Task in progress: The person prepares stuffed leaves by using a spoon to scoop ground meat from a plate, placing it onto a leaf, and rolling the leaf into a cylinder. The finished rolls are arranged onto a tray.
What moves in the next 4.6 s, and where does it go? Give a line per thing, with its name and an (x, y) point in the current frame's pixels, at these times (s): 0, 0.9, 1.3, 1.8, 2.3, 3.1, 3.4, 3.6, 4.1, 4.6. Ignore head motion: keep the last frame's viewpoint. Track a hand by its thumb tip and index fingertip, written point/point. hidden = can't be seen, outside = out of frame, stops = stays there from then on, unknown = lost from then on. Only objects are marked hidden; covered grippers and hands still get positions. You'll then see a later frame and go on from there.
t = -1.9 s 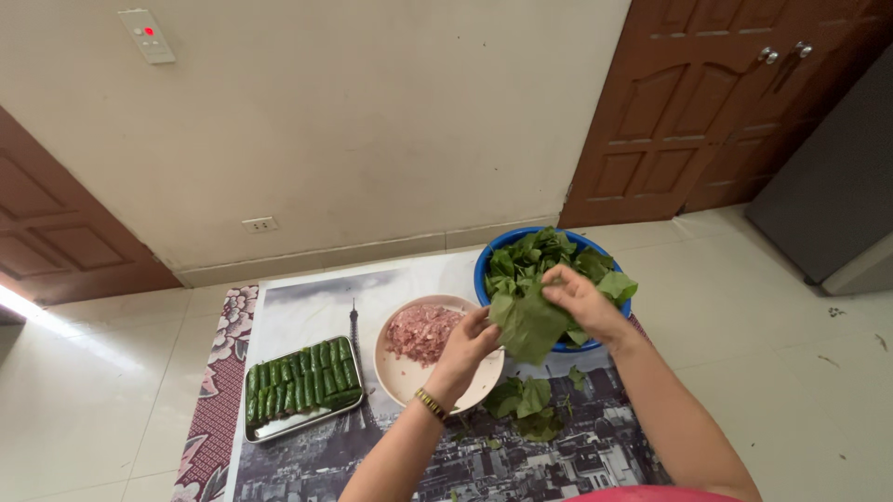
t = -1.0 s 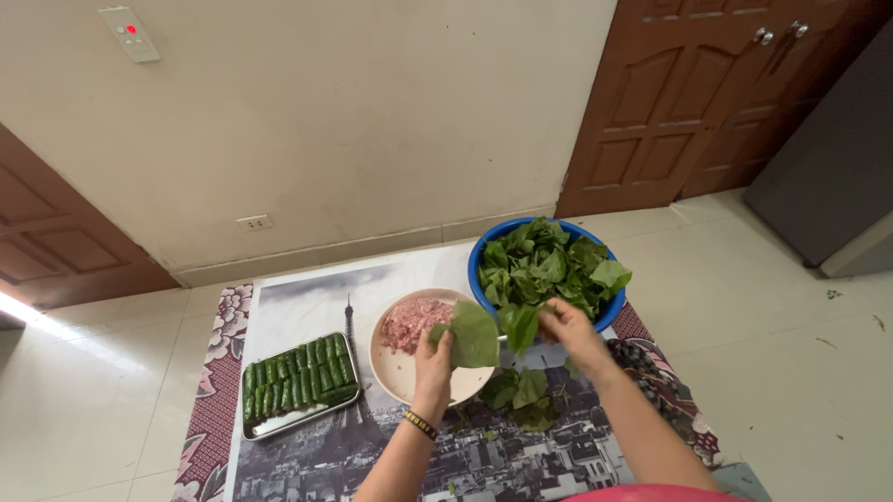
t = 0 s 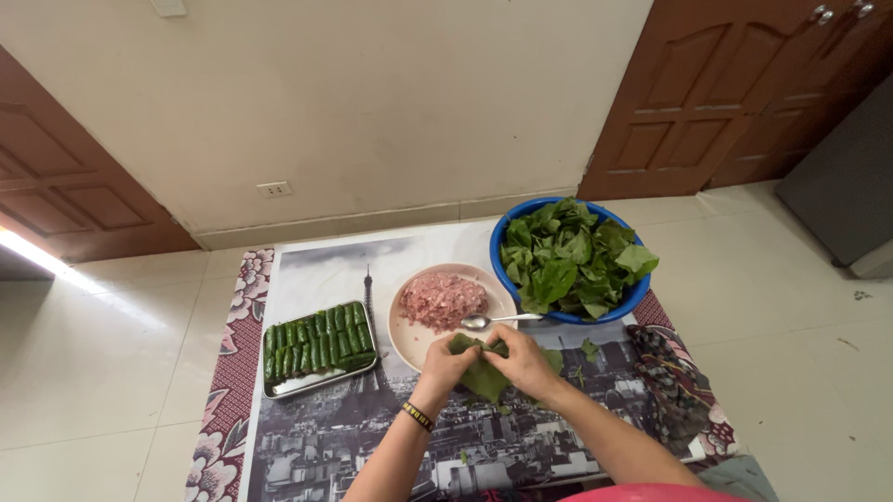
matte green leaf: (481, 371) (487, 355) (484, 409) (467, 403) (476, 402) (489, 404) (497, 389) (495, 392) (488, 381) (486, 370)
long dull green leaf: hidden hidden hidden hidden (544, 365) (558, 355) (510, 395) (506, 401) (501, 396) (505, 382)
left hand: (477, 350)/(479, 349) (464, 349)/(459, 346) (479, 388)/(481, 386) (461, 387)/(463, 389) (468, 387)/(468, 386) (479, 387)/(485, 387) (489, 381)/(501, 384) (479, 373)/(495, 383) (484, 373)/(492, 370) (483, 373)/(491, 378)
right hand: (485, 354)/(491, 349) (516, 377)/(521, 355) (496, 393)/(493, 382) (550, 390)/(545, 363) (550, 380)/(545, 351) (574, 353)/(569, 349) (510, 397)/(502, 390) (507, 408)/(500, 399) (510, 382)/(514, 364) (520, 360)/(514, 357)

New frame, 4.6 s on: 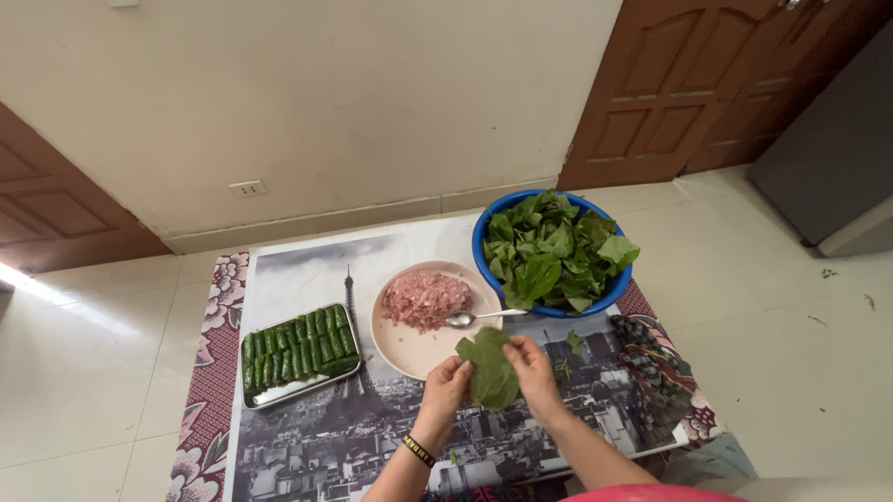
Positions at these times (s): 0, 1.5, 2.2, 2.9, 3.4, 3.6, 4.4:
matte green leaf: (472, 360) (472, 361) (447, 366) (446, 366) (449, 370) (446, 368) (462, 373)
long dull green leaf: (491, 371) (489, 361) (495, 405) stops
small dark crumpled leaf: hidden (534, 381) (534, 381) (534, 381) (554, 367) (576, 375) (576, 375)
left hand: (469, 363)/(477, 368) (453, 345)/(472, 346) (432, 359)/(438, 357) (433, 358)/(439, 358) (434, 360)/(439, 355) (432, 359)/(437, 353) (446, 357)/(456, 357)
right hand: (505, 348)/(500, 346) (492, 335)/(493, 323) (550, 356)/(546, 352) (535, 363)/(537, 350) (563, 361)/(562, 360) (579, 359)/(580, 339) (518, 356)/(517, 342)

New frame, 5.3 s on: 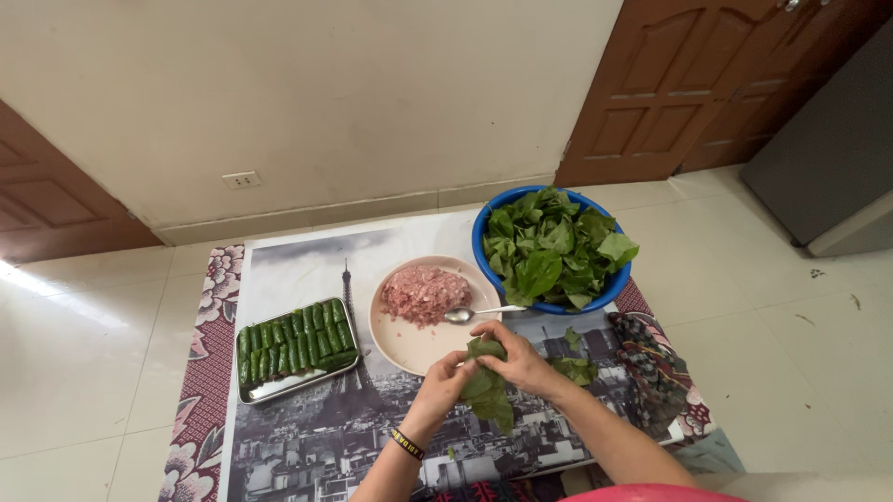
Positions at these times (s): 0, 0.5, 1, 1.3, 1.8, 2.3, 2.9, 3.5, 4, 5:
pointed green leaf: (486, 350) (486, 353) (485, 354) (484, 354) (484, 352) (485, 353) (485, 353) (488, 347) (519, 348) (519, 365)
left hand: (467, 358)/(479, 358) (478, 371)/(481, 357) (481, 369)/(485, 356) (481, 368)/(484, 352) (478, 367)/(478, 345) (479, 366)/(479, 346) (479, 367)/(477, 343) (480, 371)/(479, 346) (457, 362)/(460, 350) (457, 361)/(460, 365)
right hand: (479, 360)/(474, 334) (487, 358)/(478, 328) (486, 351)/(481, 322) (487, 345)/(483, 318) (485, 343)/(481, 327) (486, 344)/(485, 336) (488, 338)/(487, 337) (498, 326)/(491, 330) (531, 327)/(525, 330) (522, 345)/(527, 332)

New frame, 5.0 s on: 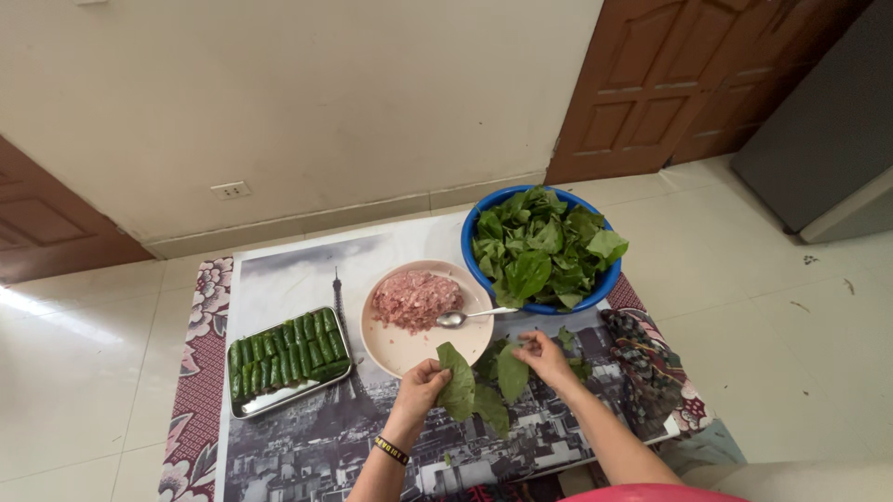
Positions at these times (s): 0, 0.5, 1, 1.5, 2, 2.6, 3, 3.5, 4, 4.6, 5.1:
large glossy green leaf: (527, 275) (527, 275) (575, 226) (569, 240) (555, 240) (569, 240) stops
shiny light green leaf: hidden hidden hidden hidden hidden hidden (528, 226) (524, 272) (492, 335) (504, 361) (535, 350)
left hand: (448, 371)/(451, 374) (447, 369)/(450, 371) (441, 373)/(443, 376) (444, 372)/(447, 377) (441, 375)/(443, 378) (441, 376)/(444, 377) (447, 371)/(451, 372) (447, 370)/(449, 332) (473, 352)/(484, 349) (478, 368)/(485, 364) (475, 376)/(477, 372)
right hand: (514, 351)/(519, 338) (536, 313)/(538, 314) (583, 242)/(582, 247) (515, 312)/(514, 294) (568, 241)/(575, 228) (496, 248)/(496, 246) (539, 226)/(536, 221) (539, 261)/(537, 235) (507, 337)/(502, 311) (508, 352)/(503, 345) (536, 341)/(531, 336)

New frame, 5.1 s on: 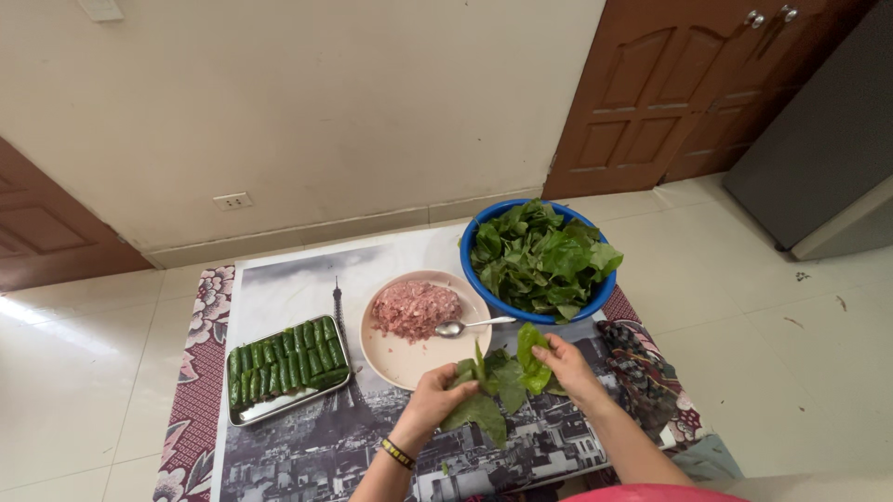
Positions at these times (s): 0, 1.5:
shiny light green leaf: (533, 358) (500, 385)
left hand: (474, 385)/(476, 381) (446, 369)/(449, 371)
right hand: (534, 349)/(529, 345) (498, 364)/(498, 361)

